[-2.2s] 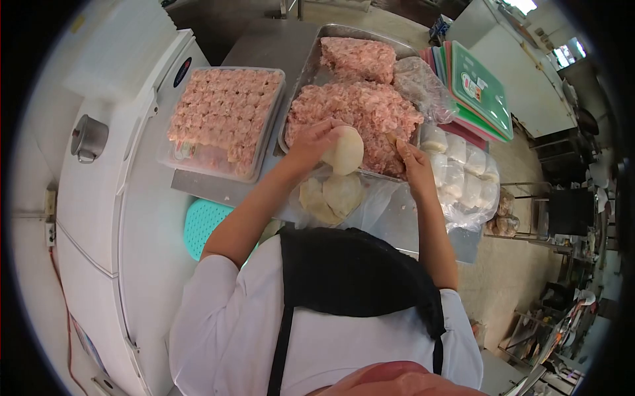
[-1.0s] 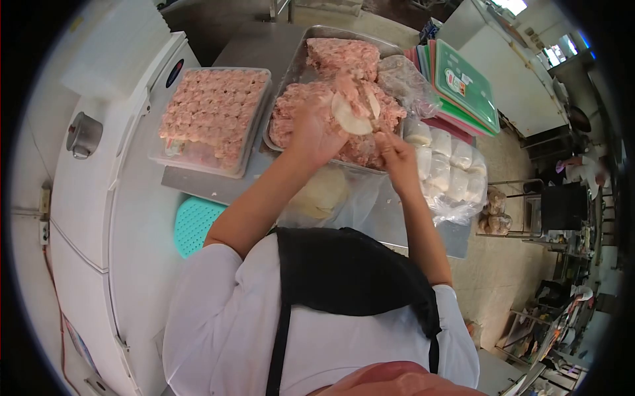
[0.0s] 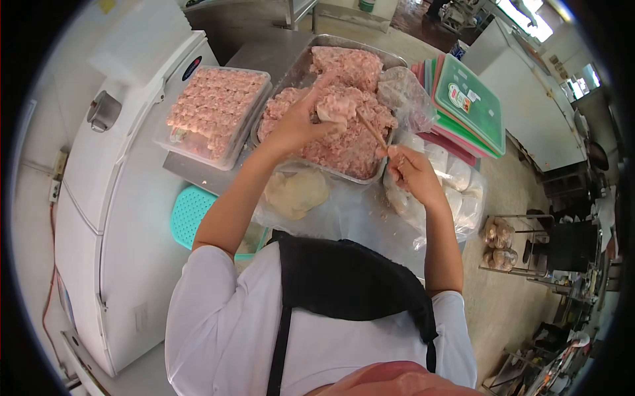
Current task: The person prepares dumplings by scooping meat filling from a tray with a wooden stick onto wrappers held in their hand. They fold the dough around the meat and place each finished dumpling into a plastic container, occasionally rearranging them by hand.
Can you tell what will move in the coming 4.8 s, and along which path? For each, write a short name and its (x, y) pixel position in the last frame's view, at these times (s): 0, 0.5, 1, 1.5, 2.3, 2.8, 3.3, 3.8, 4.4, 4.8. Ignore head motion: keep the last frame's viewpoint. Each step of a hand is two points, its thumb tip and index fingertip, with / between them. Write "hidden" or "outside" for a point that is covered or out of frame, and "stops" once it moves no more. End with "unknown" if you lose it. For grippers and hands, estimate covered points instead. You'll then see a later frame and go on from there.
wooden filling stick: (372, 131) (359, 150) (361, 144) (326, 138) (215, 136) (281, 156) (288, 162) (264, 159) (263, 159) (307, 164)
round dumpling wrapper: (334, 111) (328, 134) (310, 120) (300, 123) (196, 129) (189, 137) (209, 141) (202, 143) (204, 141) hidden
left hand: (339, 125)/(334, 77) (325, 154)/(338, 134) (322, 139)/(323, 102) (310, 142)/(315, 113) (201, 146)/(209, 118) (187, 149)/(193, 123) (205, 149)/(215, 123) (195, 151)/(210, 131) (201, 151)/(204, 147) (195, 134)/(195, 125)
right hand: (392, 149)/(380, 154) (379, 155)/(373, 141) (388, 157)/(387, 148) (365, 161)/(364, 144) (241, 152)/(240, 137) (280, 166)/(288, 160) (287, 172)/(292, 167) (264, 179)/(272, 176) (263, 174)/(273, 168) (307, 175)/(314, 169)

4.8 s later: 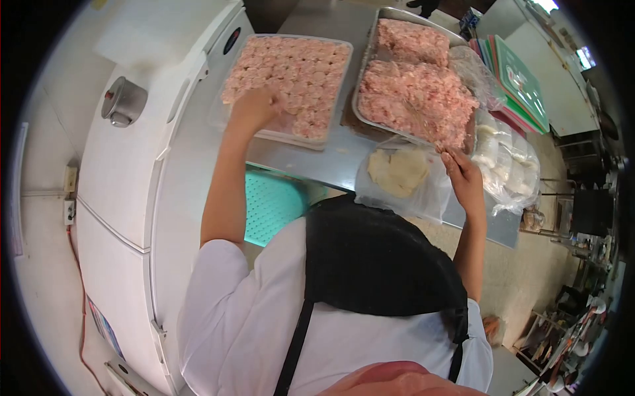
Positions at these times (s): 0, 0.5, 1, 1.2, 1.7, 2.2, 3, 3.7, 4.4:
wooden filling stick: (439, 145) (466, 124) (451, 114) (455, 126) (460, 152) (461, 113) (455, 113) (475, 112) (476, 119)
round dumpling wrapper: hidden hidden hidden (413, 157) (421, 161) (417, 146) (427, 81) (433, 86) (445, 104)
left hand: (283, 109)/(277, 100) (437, 141)/(436, 124) (407, 166)/(405, 159) (406, 154)/(405, 150) (428, 163)/(424, 154) (414, 144)/(415, 135) (402, 53)/(428, 60) (429, 62)/(437, 65) (457, 121)/(446, 96)
right hand: (445, 157)/(442, 150) (477, 133)/(475, 128) (463, 123)/(466, 128) (464, 135)/(467, 138) (469, 155)/(473, 158) (468, 120)/(472, 126) (462, 127)/(460, 114) (498, 137)/(492, 123) (501, 142)/(499, 131)

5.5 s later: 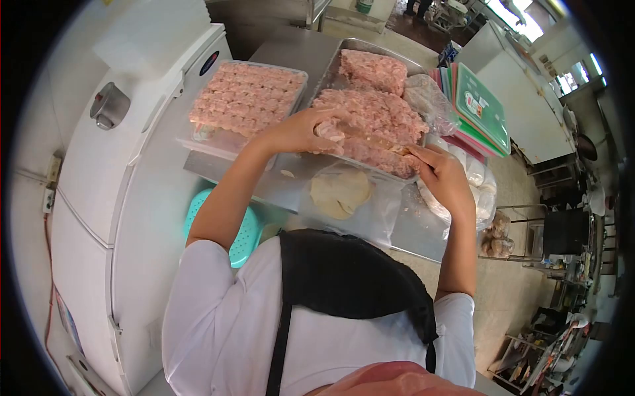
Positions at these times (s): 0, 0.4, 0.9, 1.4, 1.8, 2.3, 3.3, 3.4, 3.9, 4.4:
wooden filling stick: (375, 142) (343, 151) (363, 170) (384, 169) (412, 140) (399, 155) (406, 177) (402, 176) (395, 164) (391, 133)
round dumpling wrapper: (328, 130) (236, 118) (237, 137) (239, 135) hidden hidden hidden hidden hidden hidden
round dumpling wrapper: hidden hidden hidden hidden hidden (358, 186) (349, 166) (347, 157) (323, 110) (356, 109)
left hand: (340, 151)/(342, 129) (245, 136)/(249, 113) (238, 145)/(236, 117) (236, 140)/(232, 116) (266, 137)/(265, 116) (360, 195)/(365, 186) (341, 154)/(347, 152) (346, 151)/(349, 146) (314, 97)/(325, 93) (331, 82)/(359, 87)
right hand: (409, 160)/(406, 147) (352, 160)/(354, 151) (367, 189)/(367, 184) (388, 180)/(386, 176) (431, 161)/(434, 166) (407, 161)/(412, 166) (417, 181)/(422, 188) (414, 180)/(419, 187) (399, 163)/(396, 172) (415, 160)/(414, 147)

